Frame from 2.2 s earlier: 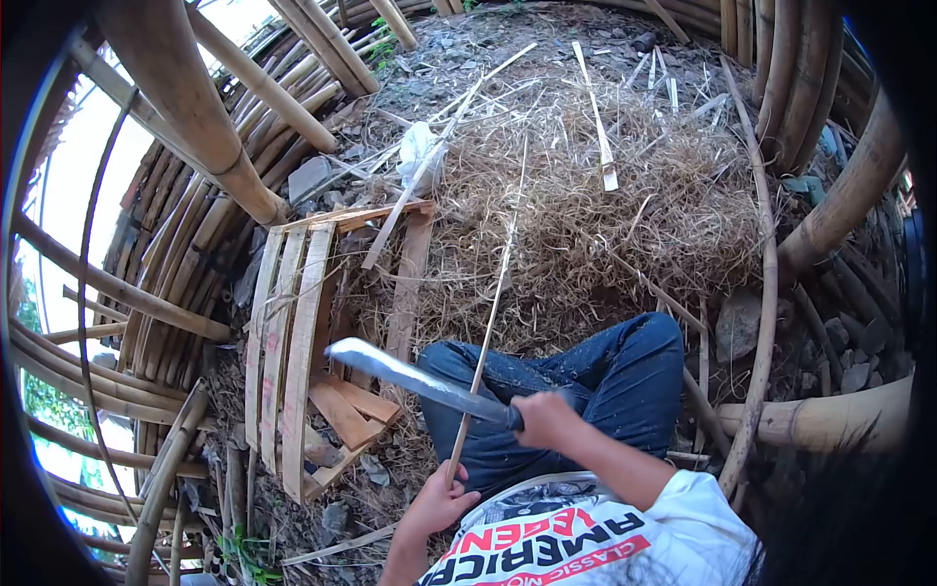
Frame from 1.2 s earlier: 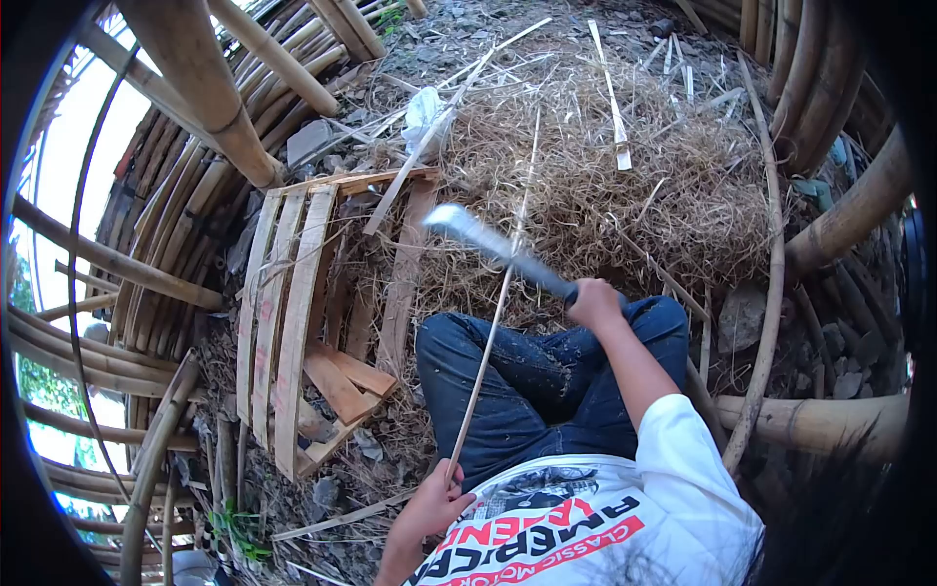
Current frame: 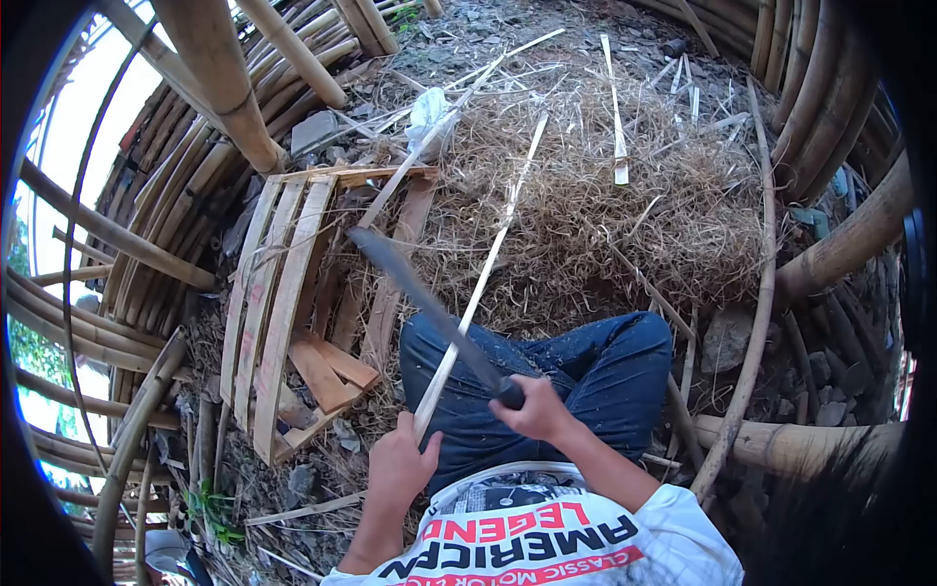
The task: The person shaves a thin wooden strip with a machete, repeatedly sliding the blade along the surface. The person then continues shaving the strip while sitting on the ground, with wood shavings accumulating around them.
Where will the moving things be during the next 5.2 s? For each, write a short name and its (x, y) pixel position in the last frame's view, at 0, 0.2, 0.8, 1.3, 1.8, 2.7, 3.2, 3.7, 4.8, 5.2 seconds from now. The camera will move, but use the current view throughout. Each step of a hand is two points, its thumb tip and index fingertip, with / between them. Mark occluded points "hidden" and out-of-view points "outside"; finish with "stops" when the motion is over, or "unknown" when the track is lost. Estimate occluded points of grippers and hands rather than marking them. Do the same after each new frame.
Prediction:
machete with dark handle: (436, 312) (392, 384) (420, 366) (417, 366) (410, 371) (406, 364) (421, 360) (415, 352) (418, 329) (400, 342)
long thin pale wooden strip: (489, 264) (478, 282) (478, 295) (475, 291) (469, 295) (476, 284) (485, 288) (484, 286) (485, 281) (486, 273)
left hand: (438, 431)/(412, 425) (422, 444)/(403, 433) (425, 444)/(414, 436) (415, 440)/(405, 431) (401, 445)/(393, 430) (413, 436)/(404, 424) (421, 442)/(414, 430) (423, 440)/(413, 431) (414, 427)/(410, 435) (411, 423)/(413, 433)
right hand: (500, 397)/(508, 392) (482, 427)/(489, 415) (511, 409)/(515, 404) (511, 394)/(512, 387) (507, 397)/(506, 388) (493, 400)/(502, 392) (515, 398)/(514, 390) (511, 392)/(510, 387) (506, 365)/(508, 359) (492, 384)/(495, 379)

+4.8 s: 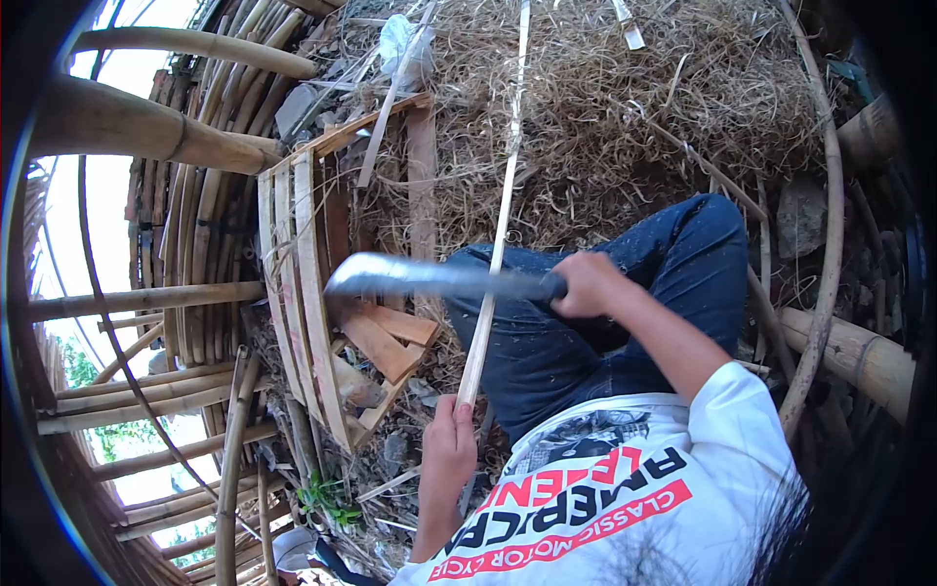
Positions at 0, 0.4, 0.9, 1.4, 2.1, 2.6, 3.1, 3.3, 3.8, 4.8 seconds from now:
machete with dark handle: (449, 280) (433, 300) (463, 211) (499, 187) (504, 169) (465, 236) (454, 287) (449, 313) (473, 320) (471, 335)
long thin pale wooden strip: (505, 205) (507, 194) (506, 197) (522, 190) (539, 195) (516, 206) (516, 189) (511, 193) (521, 207) (519, 226)
left hand: (465, 398)/(466, 405) (463, 392)/(470, 400) (462, 395)/(470, 411) (474, 401)/(480, 419) (496, 408)/(503, 428) (473, 422)/(482, 441) (483, 395)/(489, 409) (490, 397)/(491, 403) (504, 399)/(515, 416) (510, 407)/(514, 420)
right hand: (560, 295)/(561, 285) (548, 322)/(550, 313) (548, 286)/(551, 285) (583, 233)/(588, 231) (592, 215)/(594, 210) (583, 253)/(583, 240) (563, 326)/(568, 315) (557, 349)/(558, 339) (582, 339)/(594, 327) (589, 330)/(597, 320)

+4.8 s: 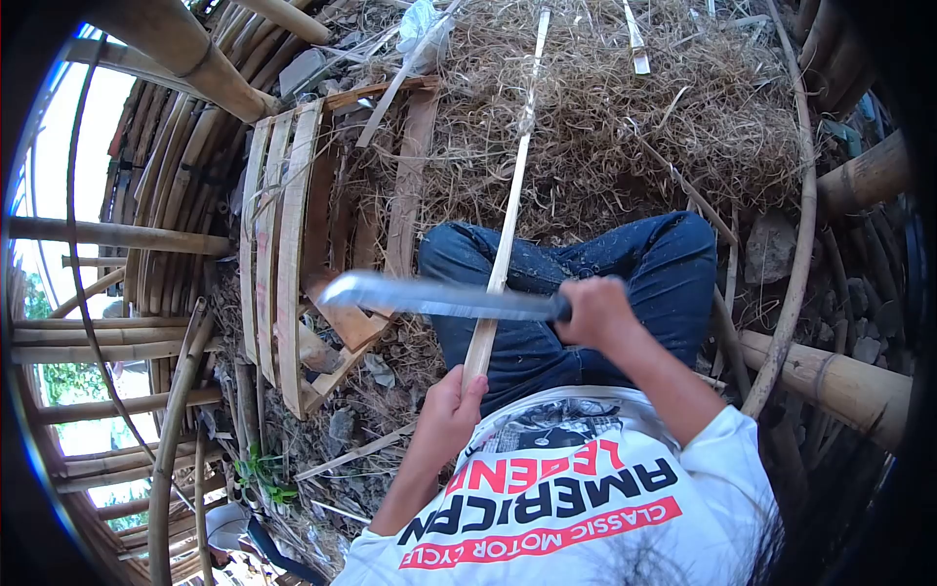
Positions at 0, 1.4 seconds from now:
machete with dark handle: (447, 300) (461, 237)
left hand: (482, 371)/(483, 387) (477, 360)/(477, 368)
right hand: (562, 310)/(571, 302) (559, 263)/(569, 253)

